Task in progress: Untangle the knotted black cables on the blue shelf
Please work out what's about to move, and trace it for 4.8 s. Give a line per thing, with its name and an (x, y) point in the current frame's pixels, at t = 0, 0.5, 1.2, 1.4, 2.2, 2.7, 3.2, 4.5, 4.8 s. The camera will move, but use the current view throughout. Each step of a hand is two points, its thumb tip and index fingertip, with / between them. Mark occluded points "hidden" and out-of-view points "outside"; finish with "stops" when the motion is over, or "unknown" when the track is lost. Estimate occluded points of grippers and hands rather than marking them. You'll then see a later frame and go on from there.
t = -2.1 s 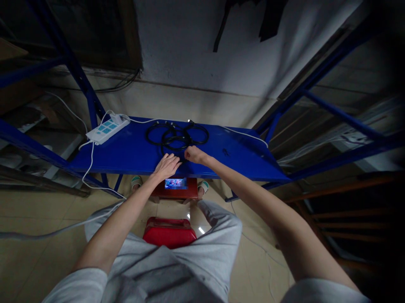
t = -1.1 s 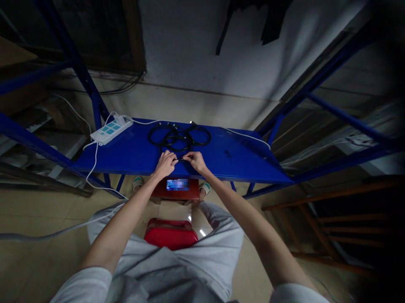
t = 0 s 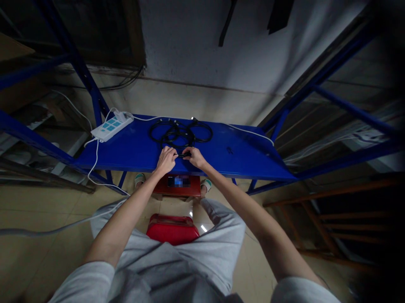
right hand: (184, 158)/(182, 155) (182, 155)/(182, 154) (181, 151)/(184, 153) (182, 151)/(184, 152) (183, 153)/(183, 152) (183, 151)/(184, 151) (183, 155)/(181, 151) (182, 152)/(183, 153) (183, 150)/(184, 152)

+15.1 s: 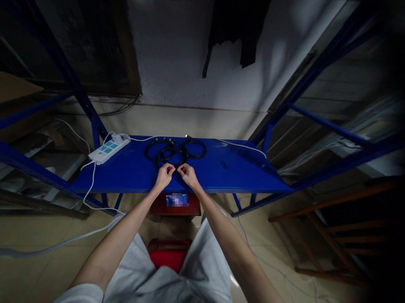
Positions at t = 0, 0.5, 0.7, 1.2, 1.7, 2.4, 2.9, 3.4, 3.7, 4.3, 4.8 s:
coiled black cable: (171, 160) (171, 159) (172, 160) (170, 159) (171, 159) (171, 160) (171, 159) (171, 161) (171, 161) (150, 165) (125, 171)
left hand: (174, 168)/(175, 169) (175, 169)/(176, 170) (176, 169)/(178, 171) (174, 169)/(176, 170) (175, 169)/(176, 170) (175, 169)/(177, 171) (177, 172)/(178, 172) (174, 169)/(177, 173) (173, 172)/(174, 170) (157, 180)/(153, 181) (130, 180)/(129, 177)
right hand: (179, 170)/(178, 170) (178, 169)/(178, 170) (179, 169)/(179, 170) (174, 170)/(175, 170) (178, 169)/(178, 170) (177, 168)/(178, 171) (177, 169)/(179, 171) (187, 163)/(185, 161) (196, 165)/(192, 163) (192, 168)/(188, 167) (185, 185)/(180, 182)

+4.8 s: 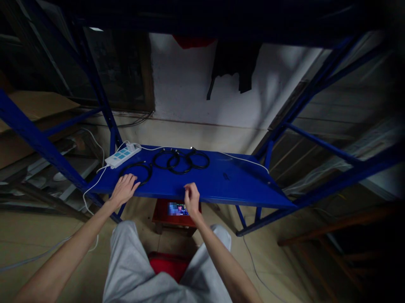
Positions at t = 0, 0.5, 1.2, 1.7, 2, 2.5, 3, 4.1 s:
left hand: (139, 183)/(138, 180) (167, 179)/(168, 174) stops
right hand: (187, 192)/(183, 189) (186, 211)/(186, 204) (186, 216)/(187, 209) (189, 215)/(190, 208) (189, 215)/(190, 207) (189, 214)/(190, 207) (187, 213)/(188, 207) (181, 216)/(180, 209)

